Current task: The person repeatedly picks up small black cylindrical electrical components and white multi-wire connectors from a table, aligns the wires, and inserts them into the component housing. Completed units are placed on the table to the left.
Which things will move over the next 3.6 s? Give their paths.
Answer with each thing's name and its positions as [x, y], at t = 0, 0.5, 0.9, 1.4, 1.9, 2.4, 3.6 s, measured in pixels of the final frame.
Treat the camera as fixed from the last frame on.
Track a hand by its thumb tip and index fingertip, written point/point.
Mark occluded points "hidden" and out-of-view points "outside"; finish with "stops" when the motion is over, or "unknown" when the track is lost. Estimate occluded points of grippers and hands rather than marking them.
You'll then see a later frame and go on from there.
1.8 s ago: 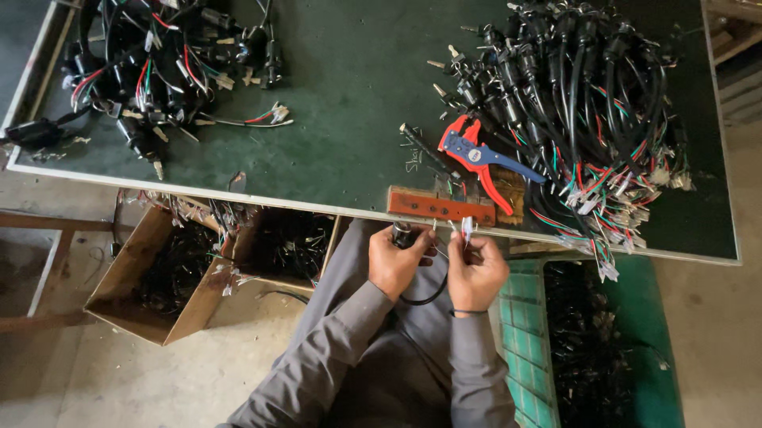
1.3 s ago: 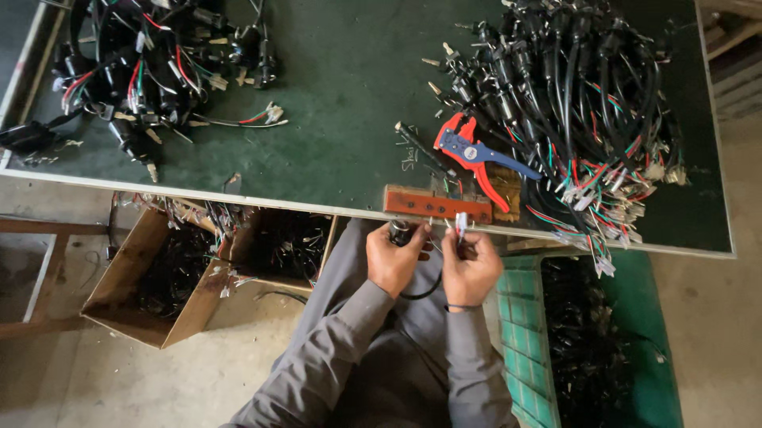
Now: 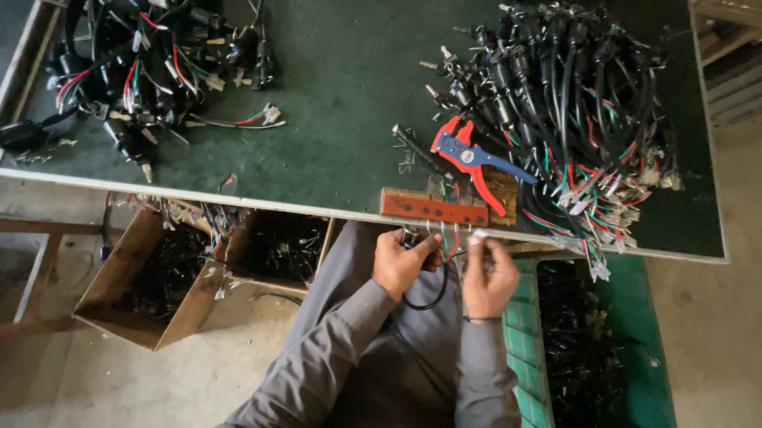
black ignition switch with cable: [412, 240] [412, 240] [413, 236] [464, 330] [442, 314] [421, 295] [457, 311]
small ignition keys: hidden hidden hidden hidden [463, 321] [508, 339] [489, 316]
left hand: [438, 236]/[438, 246] [439, 236]/[437, 246] [439, 231]/[433, 236] [461, 361]/[480, 321] [434, 327]/[437, 309] [424, 317]/[446, 291] [457, 327]/[470, 296]
right hand: [475, 240]/[473, 239] [470, 237]/[470, 238] [446, 243]/[440, 243] [462, 243]/[448, 250] [454, 325]/[458, 316] [491, 343]/[490, 326] [479, 306]/[461, 313]

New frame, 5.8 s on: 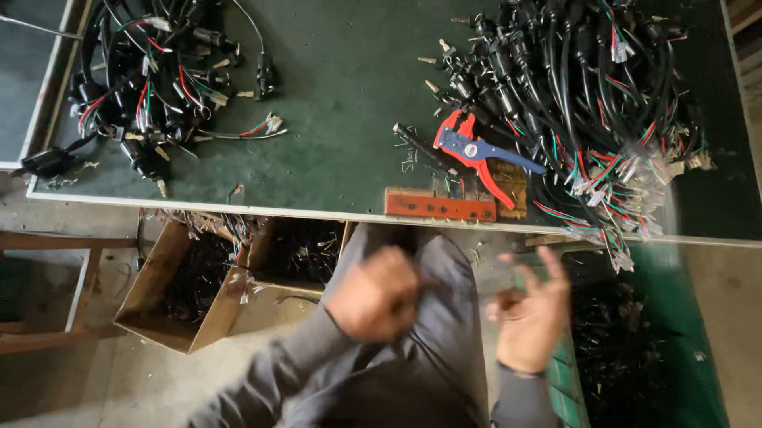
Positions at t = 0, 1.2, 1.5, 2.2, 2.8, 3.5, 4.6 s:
black ignition switch with thin grey cable: [399, 297] [393, 292] [397, 289] [393, 281] [401, 285] [405, 293] [403, 298]
left hand: [405, 304]/[408, 292] [428, 292]/[430, 284] [430, 290]/[430, 288] [424, 278]/[421, 279] [433, 283]/[431, 285] [439, 297]/[437, 294] [436, 300]/[434, 298]
right hand: [555, 287]/[542, 257] [446, 308]/[442, 302] [439, 295]/[435, 289] [437, 296]/[433, 292] [443, 301]/[440, 293] [443, 303]/[440, 296] [440, 304]/[435, 303]

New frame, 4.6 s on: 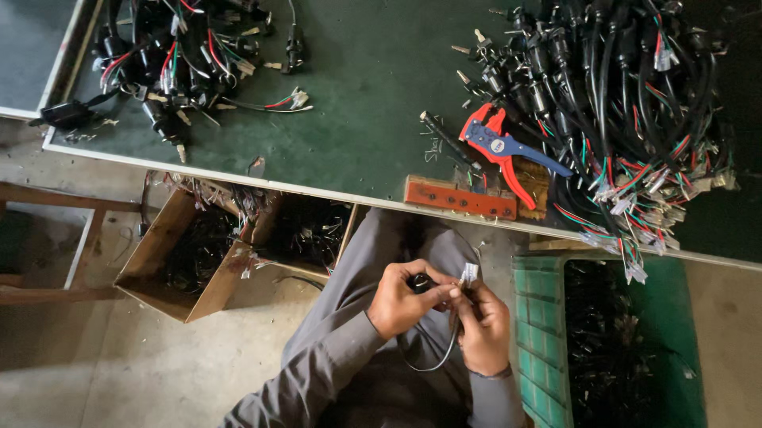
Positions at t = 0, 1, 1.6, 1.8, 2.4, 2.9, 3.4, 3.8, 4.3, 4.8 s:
black ignition switch with thin grey cable: [419, 283] [423, 264] [429, 255] [421, 239] [425, 234] [431, 236] [425, 236] [423, 233] [426, 232] [429, 224]
left hand: [453, 287]/[450, 285] [455, 264]/[453, 269] [462, 257]/[460, 258] [452, 239]/[448, 237] [453, 228]/[454, 230] [459, 238]/[461, 234] [459, 236]/[453, 237] [454, 231]/[453, 223] [456, 229]/[453, 226] [456, 219]/[455, 220]
right hand: [455, 291]/[449, 290] [484, 309]/[481, 305] [474, 259]/[476, 264] [467, 238]/[473, 237] [469, 233]/[478, 232] [478, 243]/[479, 236] [466, 250]/[467, 248] [467, 234]/[469, 235] [467, 231]/[469, 234] [477, 225]/[481, 225]

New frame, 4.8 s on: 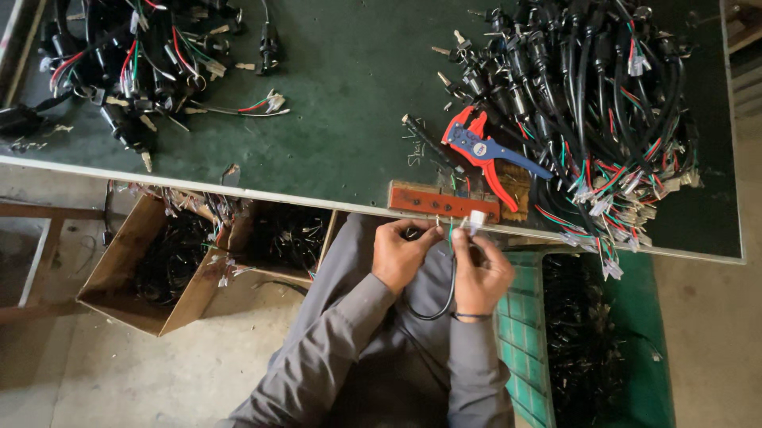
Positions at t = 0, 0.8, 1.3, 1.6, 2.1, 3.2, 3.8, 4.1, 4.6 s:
black ignition switch with thin grey cable: [412, 234] [418, 236] [417, 237] [414, 235] [413, 233] [469, 385] [453, 340] [448, 325] [446, 324]
left hand: [439, 229]/[437, 229] [444, 228]/[444, 241] [444, 227]/[442, 237] [443, 224]/[442, 236] [440, 222]/[438, 235] [459, 388]/[485, 355] [443, 361]/[448, 333] [441, 345]/[447, 321] [436, 339]/[438, 325]
right hand: [460, 233]/[463, 234] [470, 225]/[477, 229] [462, 236]/[470, 237] [469, 223]/[477, 226] [468, 234]/[474, 239] [452, 231]/[447, 232] [454, 229]/[441, 230] [465, 330]/[464, 321] [455, 342]/[463, 330]

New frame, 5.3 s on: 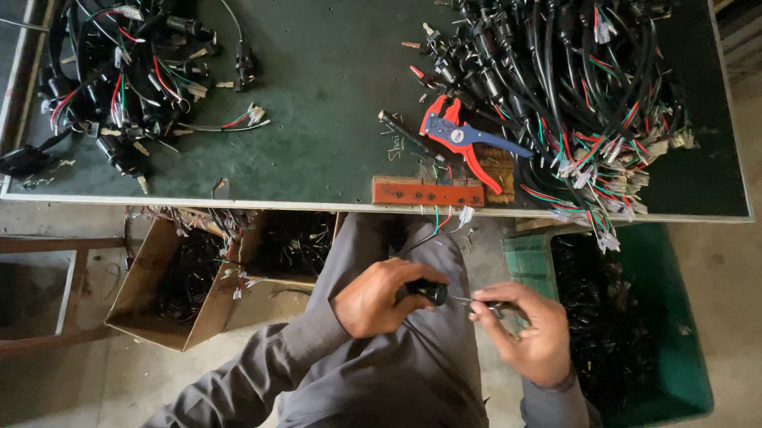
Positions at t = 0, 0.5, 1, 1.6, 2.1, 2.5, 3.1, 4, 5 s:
black ignition switch with thin grey cable: [426, 291] [440, 303] [460, 313] hidden hidden hidden hidden hidden hidden
black ignition switch with cable: [245, 65] [245, 65] [245, 65] [245, 65] [261, 48] [337, 161] [403, 278] [390, 280] [390, 231]
left hand: [428, 308]/[444, 280] [433, 316]/[448, 289] [455, 336]/[461, 299] [376, 339]/[383, 322] [277, 63]/[248, 30] [345, 167]/[345, 145] [428, 284]/[426, 257] [424, 279]/[421, 274] [417, 224]/[419, 223]
right hand: [478, 308]/[481, 296] [457, 302]/[460, 294] [451, 305]/[441, 296] [641, 95]/[652, 79] [425, 295]/[416, 303] [449, 286]/[451, 261] [470, 278]/[453, 273] [428, 287]/[423, 284] [435, 225]/[442, 230]

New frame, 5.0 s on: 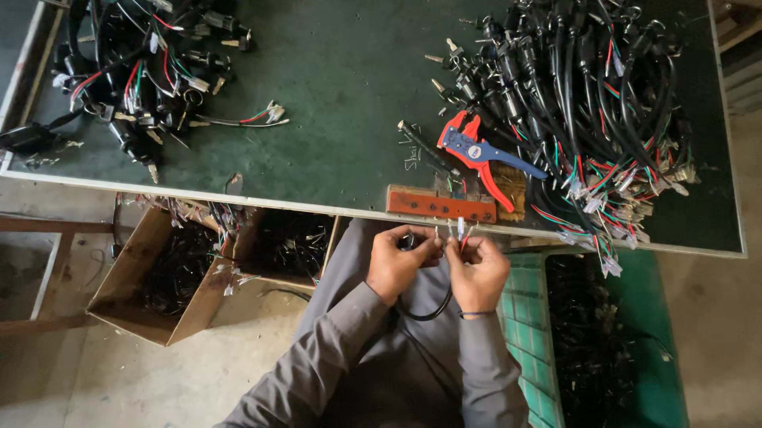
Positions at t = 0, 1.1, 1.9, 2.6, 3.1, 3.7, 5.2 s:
black ignition switch with cable: [408, 243] [414, 239] [416, 241] [416, 243] [413, 241] [415, 245] [466, 326]
left hand: [436, 238]/[437, 237] [440, 232]/[443, 239] [441, 233]/[441, 242] [441, 233]/[440, 243] [440, 231]/[440, 242] [438, 233]/[436, 239] [437, 322]/[458, 309]
right hand: [451, 240]/[459, 245] [462, 240]/[467, 241] [463, 237]/[469, 235] [483, 244]/[486, 245] [479, 244]/[482, 243] [447, 243]/[437, 250] [463, 319]/[455, 313]

